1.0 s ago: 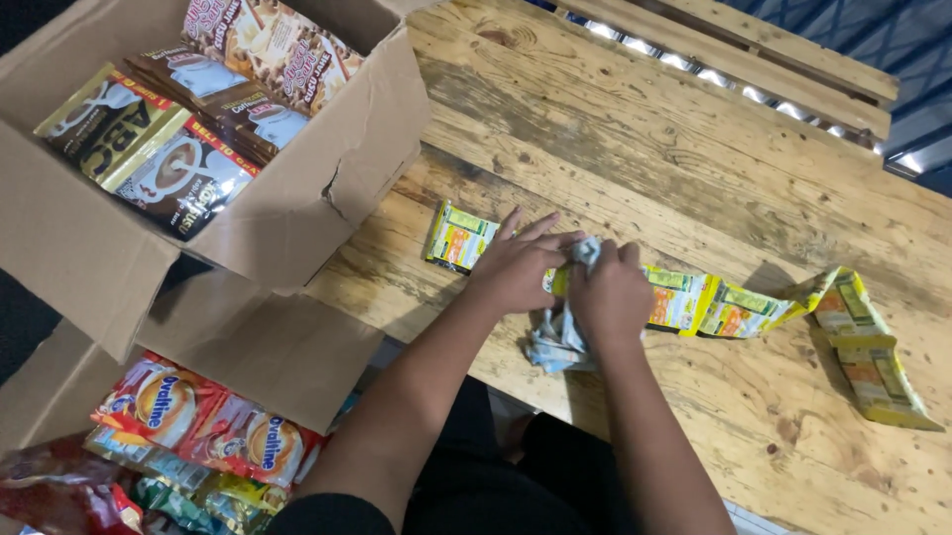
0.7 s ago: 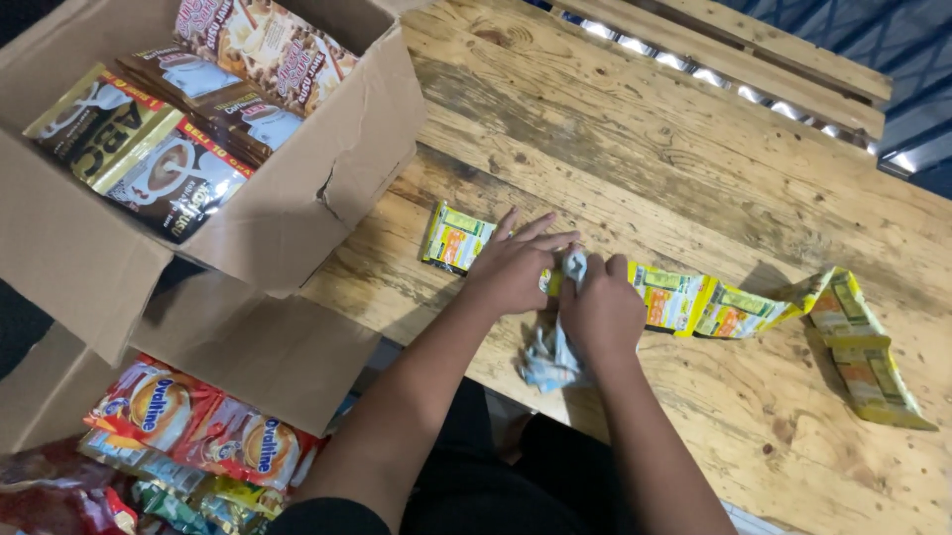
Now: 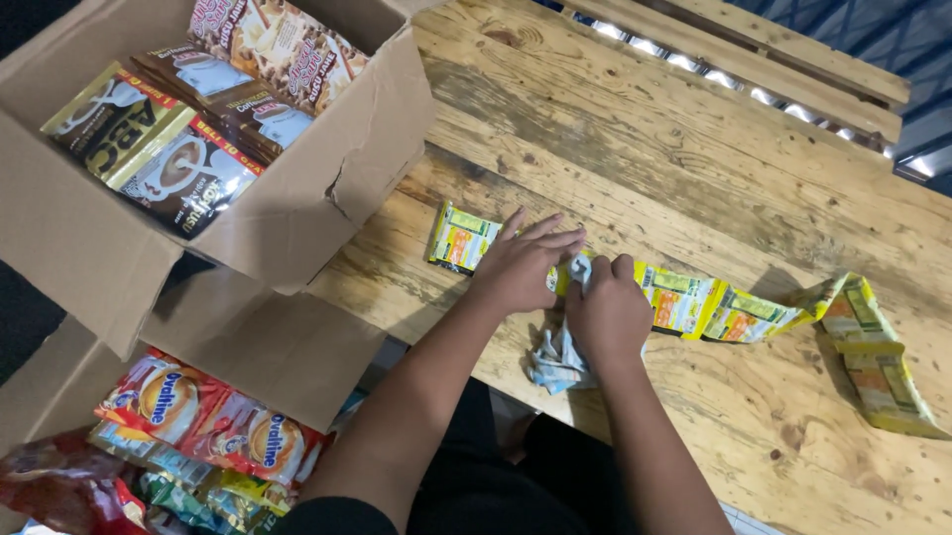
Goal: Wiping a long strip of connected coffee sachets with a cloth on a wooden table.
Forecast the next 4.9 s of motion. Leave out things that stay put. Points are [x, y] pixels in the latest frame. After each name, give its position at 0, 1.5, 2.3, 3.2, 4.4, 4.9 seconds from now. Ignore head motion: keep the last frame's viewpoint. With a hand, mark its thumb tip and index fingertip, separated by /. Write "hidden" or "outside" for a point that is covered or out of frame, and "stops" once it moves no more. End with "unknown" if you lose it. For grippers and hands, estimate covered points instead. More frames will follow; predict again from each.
strip of yellow sachets: [705, 309] [707, 306] [708, 305] [707, 307] [655, 289] [650, 285]
light blue cloth: [564, 339] [586, 311] [578, 312] [573, 333] [603, 343] [586, 312]
left hand: [556, 297]/[576, 257] [564, 295]/[585, 243] [561, 297]/[582, 248] [572, 299]/[580, 254] [580, 299]/[582, 257] [570, 298]/[577, 274]
right hand: [574, 288]/[595, 280] [606, 264]/[628, 260] [593, 264]/[615, 258] [591, 286]/[613, 278] [620, 291]/[644, 286] [600, 263]/[620, 255]

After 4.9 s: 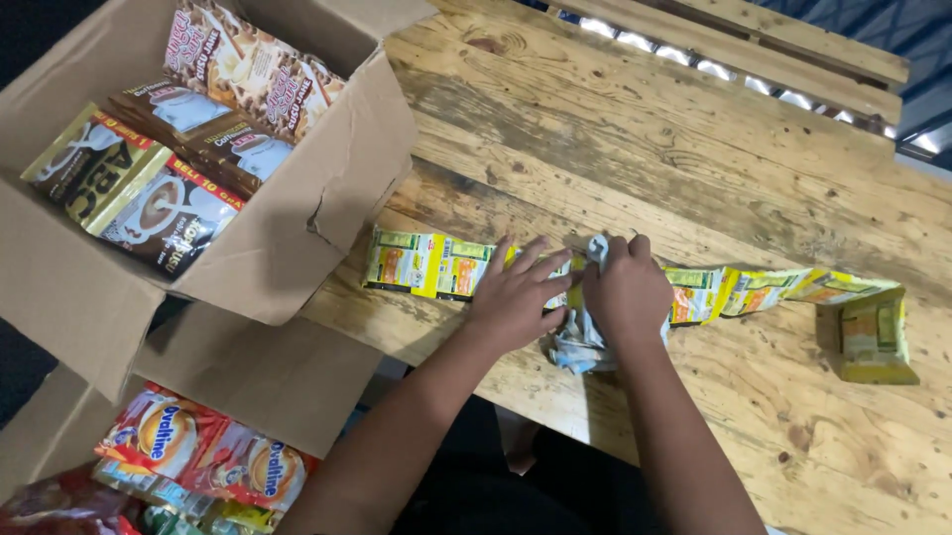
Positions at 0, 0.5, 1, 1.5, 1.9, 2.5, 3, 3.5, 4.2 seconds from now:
strip of yellow sachets: [646, 291] [643, 291] [647, 291] [643, 336] [644, 339] [645, 321] [650, 313] stops
light blue cloth: [583, 320] [578, 322] [582, 326] [587, 365] [575, 365] [587, 340] [580, 347] [583, 354] [604, 342]
left hand: [565, 308]/[571, 282] [564, 307]/[568, 284] [567, 304]/[572, 281] [571, 323]/[585, 301] [572, 330]/[583, 299] [584, 310]/[587, 281] [579, 306]/[583, 284] [582, 303]/[589, 279] [592, 301]/[599, 266]
right hand: [595, 269]/[614, 260] [586, 269]/[606, 261] [591, 276]/[612, 266] [606, 308]/[629, 302] [592, 311]/[616, 303] [604, 288]/[624, 282] [594, 298]/[617, 288] [593, 302]/[616, 293] [622, 294]/[645, 287]

